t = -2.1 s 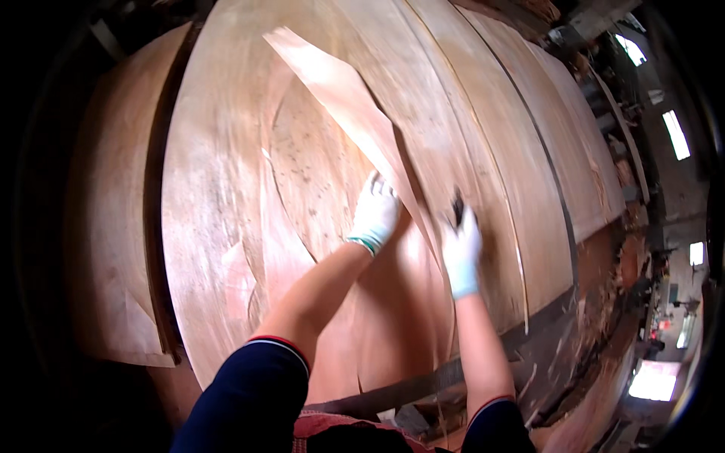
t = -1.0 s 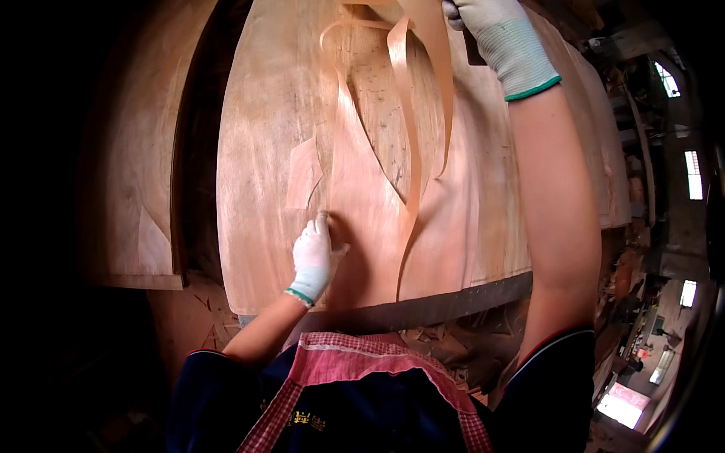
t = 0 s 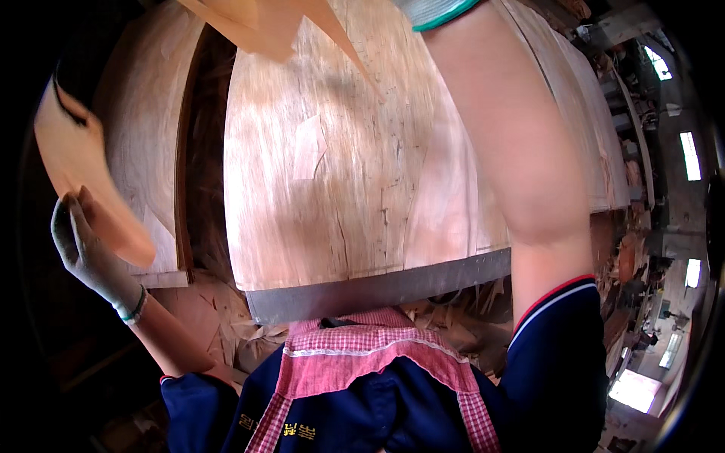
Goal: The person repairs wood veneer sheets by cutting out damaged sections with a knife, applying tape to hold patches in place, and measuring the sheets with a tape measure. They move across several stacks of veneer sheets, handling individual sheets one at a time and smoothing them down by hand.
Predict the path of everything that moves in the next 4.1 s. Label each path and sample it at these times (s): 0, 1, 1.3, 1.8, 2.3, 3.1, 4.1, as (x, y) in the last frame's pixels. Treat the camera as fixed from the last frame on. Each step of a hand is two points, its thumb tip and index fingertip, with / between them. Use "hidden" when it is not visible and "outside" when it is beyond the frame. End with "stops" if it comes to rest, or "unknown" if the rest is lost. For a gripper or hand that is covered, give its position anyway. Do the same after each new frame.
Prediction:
dark utility knife: hidden (379, 214) (392, 218) (527, 207) (545, 202) (408, 194) (398, 231)
long ragged pink veneer strip: (255, 23) (307, 84) (303, 76) (331, 60) (330, 7) (330, 53) (328, 68)
left hand: (78, 205)/(72, 189) (324, 165)/(317, 150) (316, 96)/(321, 101) (263, 36)/(271, 43) (311, 9)/(316, 4) (325, 143)/(322, 144) (338, 178)/(325, 164)

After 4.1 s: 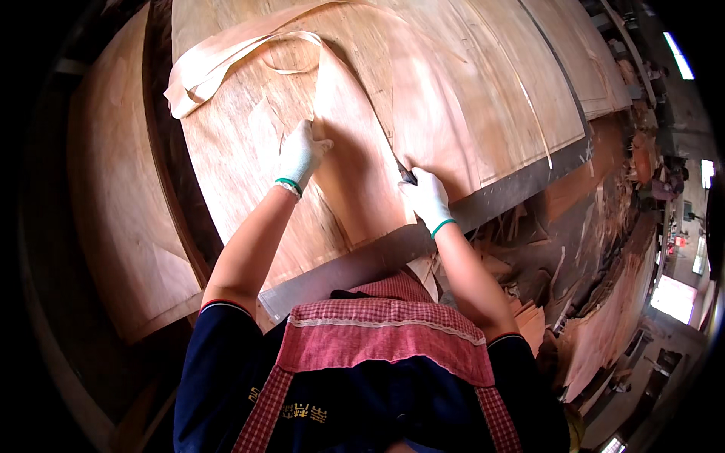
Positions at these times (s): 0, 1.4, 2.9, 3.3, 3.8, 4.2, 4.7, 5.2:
dark utility knife: (407, 174) (342, 61) (396, 154) (396, 220) (343, 210) (387, 204) (484, 165) (475, 176)
long ragged pink veneer strip: (283, 40) (262, 52) (270, 45) (251, 46) (234, 41) (278, 15) (226, 38) (227, 41)
left hand: (330, 140)/(313, 131) (330, 73)/(338, 56) (371, 127)/(383, 109) (368, 123)/(379, 106) (308, 19)/(310, 17) outside (287, 26)/(289, 26) (394, 69)/(379, 68)
right hand: (400, 184)/(410, 183) (334, 76)/(340, 83) (394, 167)/(406, 165) (390, 229)/(398, 227) (350, 219)/(362, 217) (378, 207)/(385, 207) (465, 173)/(482, 165) (470, 183)/(480, 173)

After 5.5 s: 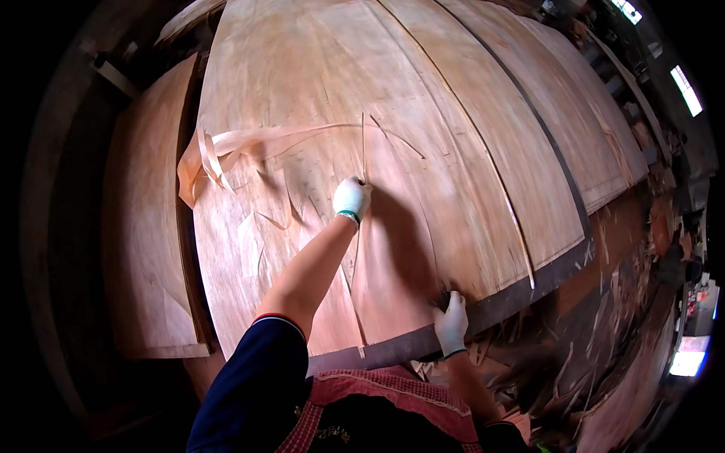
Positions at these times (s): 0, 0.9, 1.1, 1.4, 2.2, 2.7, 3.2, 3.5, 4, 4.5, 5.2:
dark utility knife: (444, 299) (446, 295) (469, 306) (507, 370) hidden hidden (561, 363) (544, 369) (541, 367) (512, 337) (452, 336)
white paper tape strip: hidden hidden hidden hidden hidden (536, 351) (616, 345) (575, 345) (533, 362) (468, 333) (394, 351)
left hand: (367, 187)/(362, 188) (366, 177)/(366, 175) (372, 176)/(374, 174) (370, 174)/(367, 168) (459, 379)/(458, 374) (502, 347)/(505, 344) (548, 362)/(545, 361) (537, 371)/(531, 371) (531, 369)/(528, 364) (419, 336)/(415, 335) (344, 369)/(343, 368)
right hand: (434, 306)/(451, 295) (438, 298)/(451, 294) (459, 305)/(463, 309) (501, 360)/(497, 361) (483, 304)/(481, 297) (564, 366)/(563, 356) (560, 367)/(569, 350) (544, 374)/(548, 365) (533, 371)/(535, 364) (505, 337)/(509, 332) (443, 335)/(443, 332)

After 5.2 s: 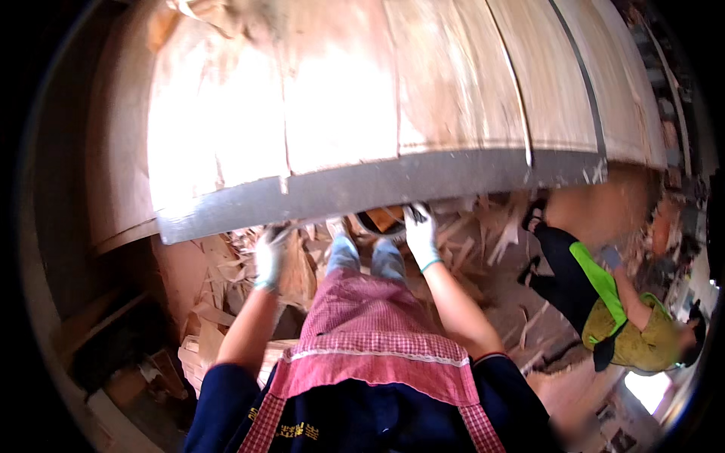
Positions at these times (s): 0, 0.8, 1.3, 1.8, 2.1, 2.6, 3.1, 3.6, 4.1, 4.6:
dark utility knife: (416, 213) (361, 219) (400, 24) outside outside outside outside outside (282, 14) outside
long ragged pink veneer strip: (190, 14) (190, 14) (190, 14) (190, 14) (190, 14) (190, 14) (190, 14) (182, 12) (206, 2) (206, 2)
white paper tape strip: (340, 217) (331, 217) (581, 196) outside (520, 16) outside (274, 11) (324, 20) (475, 34) (395, 37)
left hand: (277, 234)/(278, 233) (320, 221)/(314, 217) (333, 44)/(331, 35) outside outside outside (240, 32)/(238, 20) (102, 97)/(107, 87) (257, 34)/(250, 22) (295, 15)/outside
right hand: (404, 208)/(405, 205) (340, 228)/(333, 207) (650, 163)/(648, 160) outside outside outside (282, 11)/(288, 12) (287, 6)/(291, 5) (276, 25)/(291, 20) (330, 11)/(339, 12)

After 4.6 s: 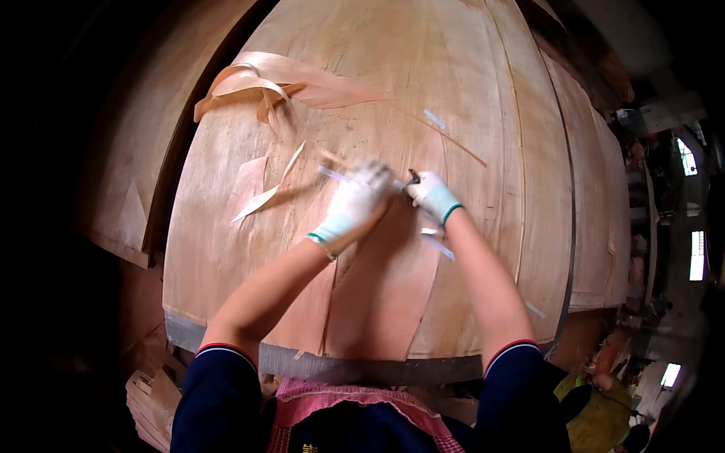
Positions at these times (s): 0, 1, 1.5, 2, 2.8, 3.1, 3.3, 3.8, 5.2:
dark utility knife: (413, 177) (466, 270) (440, 248) (444, 255) (448, 280) (452, 291) (458, 282) (454, 282) (379, 274)
white paper tape strip: (437, 242) (517, 284) (508, 280) (504, 279) (492, 266) (496, 278) (506, 284) (496, 275) (353, 276)
left hand: (367, 192)/(373, 171) (415, 274)/(418, 266) (421, 269)/(427, 254) (421, 272)/(428, 251) (412, 286)/(419, 266) (412, 284)/(417, 265) (414, 287)/(416, 266) (423, 289)/(427, 265) (284, 274)/(275, 260)
right hand: (393, 186)/(399, 187) (459, 272)/(461, 271) (426, 254)/(432, 256) (433, 257)/(444, 258) (439, 282)/(442, 284) (442, 293)/(440, 284) (444, 282)/(444, 282) (441, 283)/(442, 284) (370, 283)/(372, 286)

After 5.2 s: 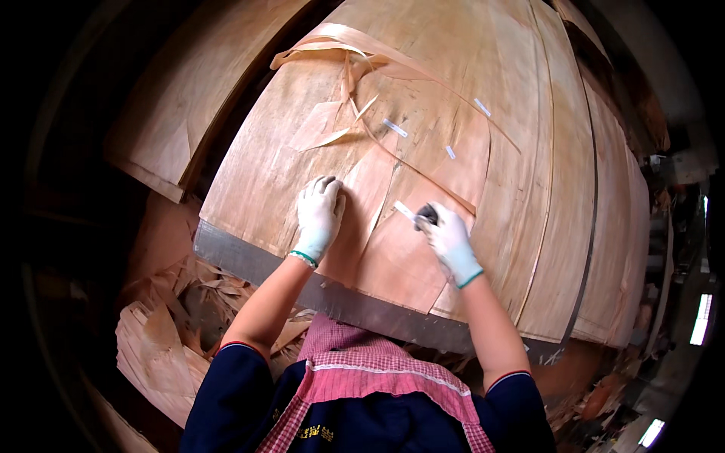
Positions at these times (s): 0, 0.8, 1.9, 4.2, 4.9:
dark utility knife: (428, 214) (391, 199) (542, 335) (479, 307) (459, 292)
white paper tape strip: (406, 211) (375, 205) (476, 396) (389, 280) (371, 273)
left hand: (341, 198)/(338, 184) (330, 210)/(338, 190) (354, 283)/(348, 276) (444, 322)/(448, 295) (443, 289)/(454, 267)
right hand: (418, 220)/(420, 224) (384, 207)/(390, 206) (556, 308)/(556, 298) (468, 312)/(471, 315) (450, 286)/(453, 290)

